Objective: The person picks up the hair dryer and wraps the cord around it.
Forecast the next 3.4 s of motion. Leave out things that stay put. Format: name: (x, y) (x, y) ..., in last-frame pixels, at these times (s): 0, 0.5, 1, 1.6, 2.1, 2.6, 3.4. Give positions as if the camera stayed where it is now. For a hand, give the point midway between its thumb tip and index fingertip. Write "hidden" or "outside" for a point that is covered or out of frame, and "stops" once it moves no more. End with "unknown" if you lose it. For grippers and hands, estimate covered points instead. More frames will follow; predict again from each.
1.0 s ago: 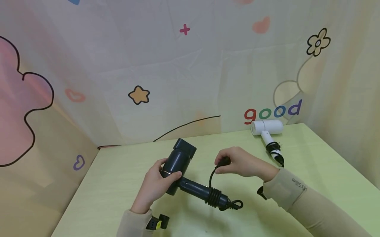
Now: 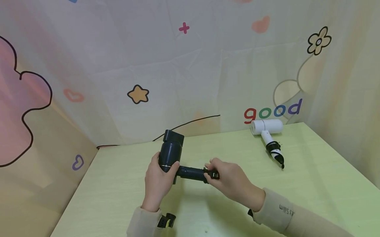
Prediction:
black hair dryer with cord: (180, 170) (178, 167) (179, 168) (182, 166) (194, 153) (224, 127) (240, 134)
left hand: (172, 154) (168, 152) (169, 154) (173, 154) (170, 147) (171, 156) (180, 168)
right hand: (208, 170) (204, 173) (205, 170) (207, 164) (216, 158) (236, 139) (245, 142)

